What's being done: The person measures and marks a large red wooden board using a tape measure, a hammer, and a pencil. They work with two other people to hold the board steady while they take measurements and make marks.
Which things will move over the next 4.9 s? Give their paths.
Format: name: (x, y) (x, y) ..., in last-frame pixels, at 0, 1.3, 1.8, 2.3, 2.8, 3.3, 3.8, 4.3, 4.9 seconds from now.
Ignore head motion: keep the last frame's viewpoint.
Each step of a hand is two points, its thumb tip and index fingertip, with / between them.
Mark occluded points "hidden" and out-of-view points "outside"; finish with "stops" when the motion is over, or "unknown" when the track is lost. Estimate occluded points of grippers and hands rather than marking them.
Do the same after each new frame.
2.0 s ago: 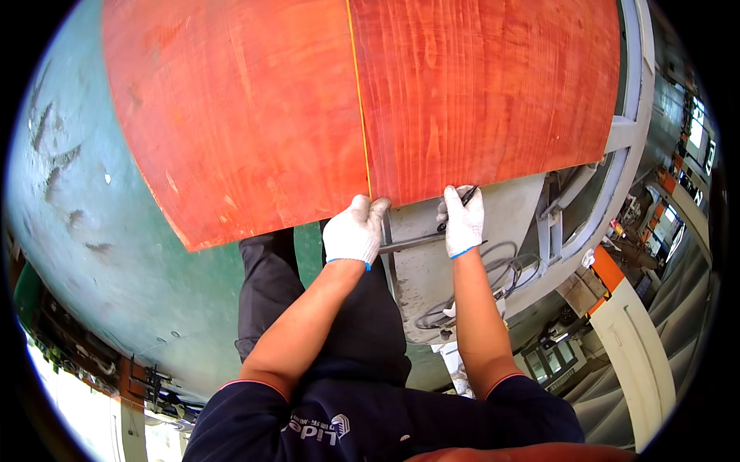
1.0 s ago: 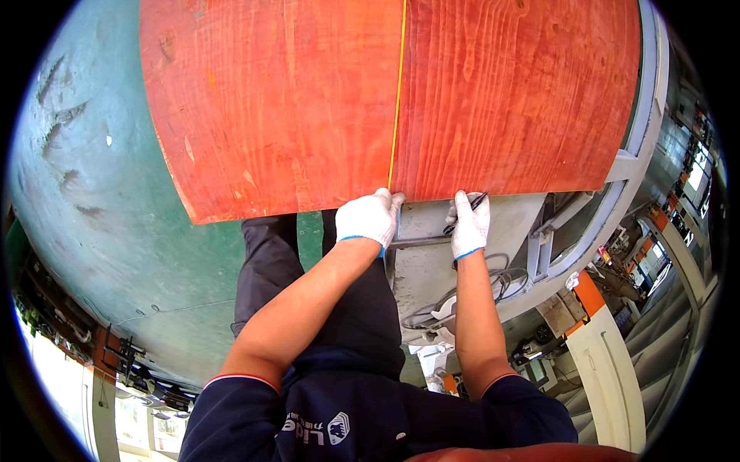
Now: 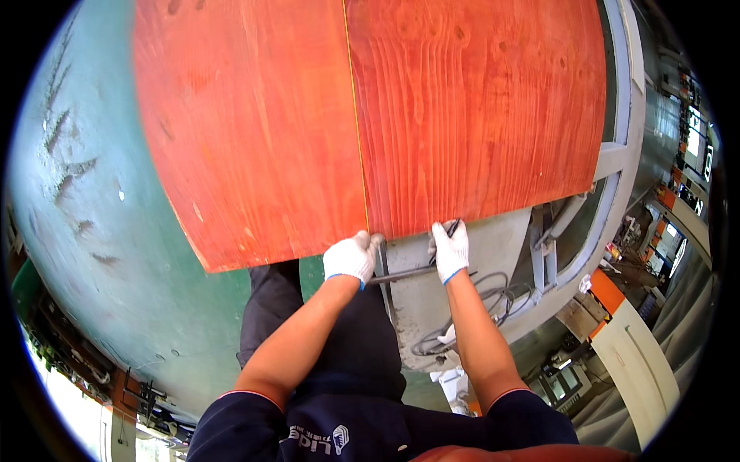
red plywood sheet with bold grain: (480, 98) (447, 6) stops
black marker pen: (451, 231) (387, 63) (382, 70) (374, 68) (369, 64) (390, 72) (388, 71) (371, 29) (388, 18)
left hand: (380, 236)/(363, 247) (384, 239)/(370, 249) outside outside outside outside outside outside outside
right hand: (435, 224)/(444, 226) (368, 69)/(395, 72) (367, 77)/(391, 80) (361, 74)/(384, 77) (358, 72)/(377, 78) (367, 70)/(392, 81) (364, 72)/(391, 80) (357, 38)/(375, 47) (369, 38)/(382, 39)

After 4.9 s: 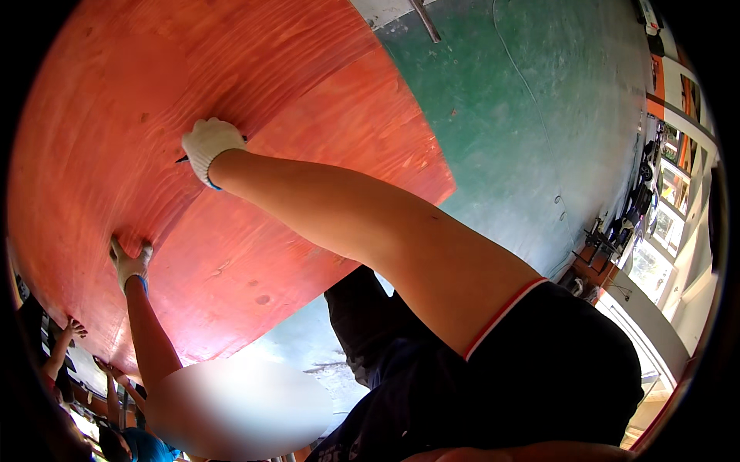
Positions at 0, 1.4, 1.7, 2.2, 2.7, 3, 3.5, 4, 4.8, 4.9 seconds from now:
black marker pen: (184, 159) (191, 171) (202, 148) (160, 332) (120, 364) (117, 364) (112, 360) (114, 353) (121, 338) (122, 335)
left hand: (145, 242)/(109, 233) (161, 236)/(116, 209) (124, 267)/(99, 266) (105, 317)/(91, 318) (106, 322)/(90, 318) (106, 324)/(91, 319) (106, 323)/(90, 319) (104, 320)/(89, 319) (110, 316)/(107, 313) (109, 316)/(102, 313)
right hand: (207, 157)/(201, 145) (184, 186)/(194, 167) (198, 164)/(205, 144) (153, 334)/(159, 323) (118, 366)/(121, 366) (113, 365)/(116, 367) (115, 362)/(117, 363) (116, 355)/(119, 356) (124, 340)/(129, 343) (125, 338)/(130, 342)

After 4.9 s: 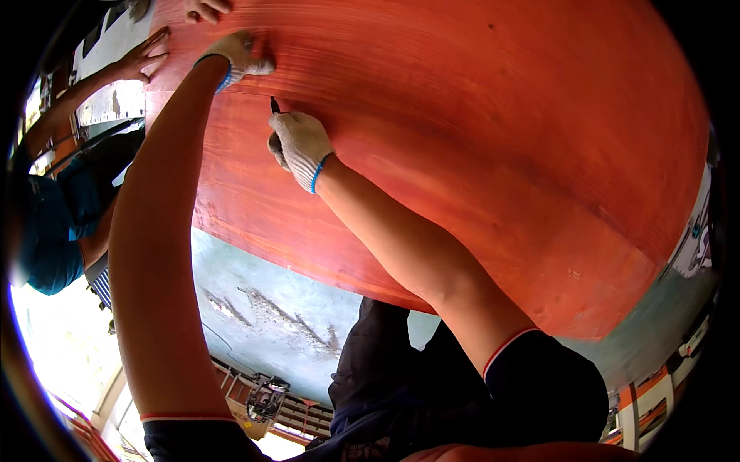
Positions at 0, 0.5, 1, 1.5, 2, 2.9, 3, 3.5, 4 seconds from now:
black marker pen: (275, 107) (371, 128) (463, 156) (540, 190) (581, 210) (634, 256) (638, 257) (649, 263) (658, 269)
left hand: (264, 62)/(251, 45) (357, 94)/(332, 49) (463, 134)/(453, 83) (521, 162)/(517, 125) (591, 195)/(588, 164) (650, 242)/(650, 224) stops
right hand: (274, 118)/(272, 133) (371, 140)/(363, 157) (460, 166)/(453, 181) (538, 201)/(529, 211) (579, 219)/(570, 226) (634, 259)/(628, 264) (638, 261)/(632, 266) (646, 269)/(642, 275) (655, 273)/(653, 279)

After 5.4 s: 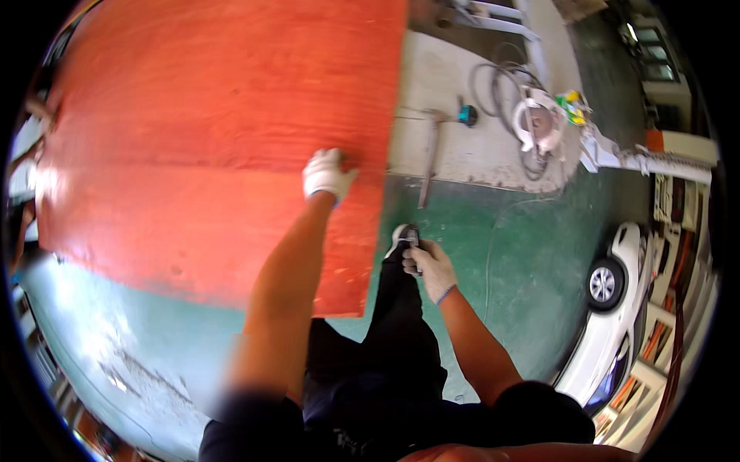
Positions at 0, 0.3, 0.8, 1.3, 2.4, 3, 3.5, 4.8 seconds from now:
red plywood sheet with bold grain: (208, 81) (208, 81) (208, 81) (208, 81) (289, 72) (292, 73) (263, 73) (263, 73)
lighter red plywood sheet: (191, 231) (191, 231) (191, 231) (191, 231) (191, 231) (191, 231) (210, 224) (217, 233)
black marker pen: (414, 245) (452, 173) (482, 140) hidden hidden hidden hidden hidden
teal and black tape measure: (467, 115) (467, 115) (467, 115) (463, 123) (360, 190) (363, 186) (286, 317) (289, 308)
left hand: (354, 170)/(340, 159) (341, 164)/(324, 161) (348, 244)/(337, 248) (361, 237)/(348, 236) (368, 178)/(355, 180) (372, 175)/(354, 175) (284, 306)/(279, 307) (277, 308)/(276, 300)
right hand: (415, 250)/(412, 247) (452, 181)/(449, 184) (478, 144)/(484, 133) (457, 132)/(461, 110) (379, 182)/(379, 143) (386, 177)/(387, 135) (388, 183)/(393, 177) (373, 205)/(369, 202)

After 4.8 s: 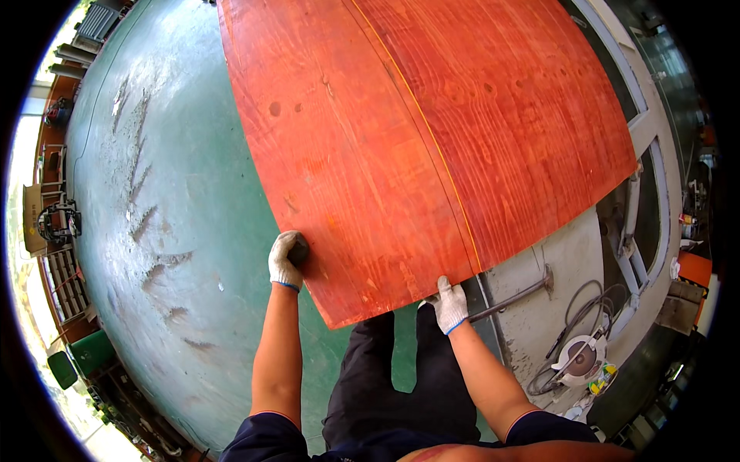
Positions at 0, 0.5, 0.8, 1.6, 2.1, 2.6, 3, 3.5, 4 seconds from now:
lighter red plywood sheet: (347, 139) (351, 135) (349, 133) (375, 170) (306, 91) stops
teal and black tape measure: (297, 251) (296, 251) (298, 262) (286, 282) (286, 304) (384, 351) (470, 349) (491, 352) (478, 344)
metal claw hammer: (515, 298) (515, 298) (515, 298) (515, 298) (515, 293) (545, 285) (547, 293) stops
left hand: (288, 239)/(296, 233) (286, 240)/(292, 234) (289, 252)/(295, 245) (280, 268)/(290, 266) (283, 293)/(286, 286) (391, 338)/(392, 329) (481, 345)/(496, 334) (529, 359)/(512, 329) (523, 362)/(480, 329)
right hand: (444, 276)/(439, 270) (442, 277)/(439, 270) (445, 282)/(441, 278) (437, 295)/(430, 299) (478, 306)/(494, 298) (518, 302)/(525, 291) (474, 404)/(482, 339) (496, 395)/(509, 330) (491, 361)/(485, 349)

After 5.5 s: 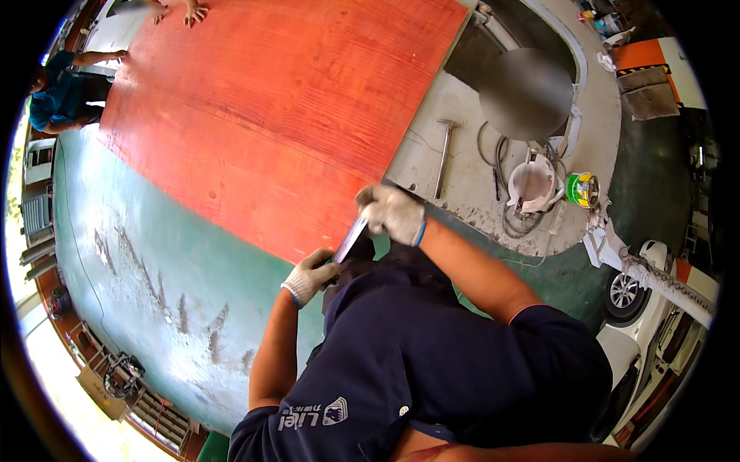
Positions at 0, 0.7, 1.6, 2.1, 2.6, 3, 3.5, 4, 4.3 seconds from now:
metal claw hammer: (444, 156) (444, 156) (444, 156) (444, 156) (444, 156) (449, 146) (409, 192) (391, 205) (393, 200)
left hand: (340, 266)/(338, 262) (318, 261)/(318, 266) (319, 257)/(318, 260) stops
right hand: (364, 213)/(359, 204) (384, 190)/(388, 190) (374, 182)/(396, 161) (377, 181)/(397, 158) (378, 182)/(398, 159) (440, 166)/(461, 156) (418, 209)/(423, 207) (409, 216)/(418, 208) (411, 212)/(417, 202)

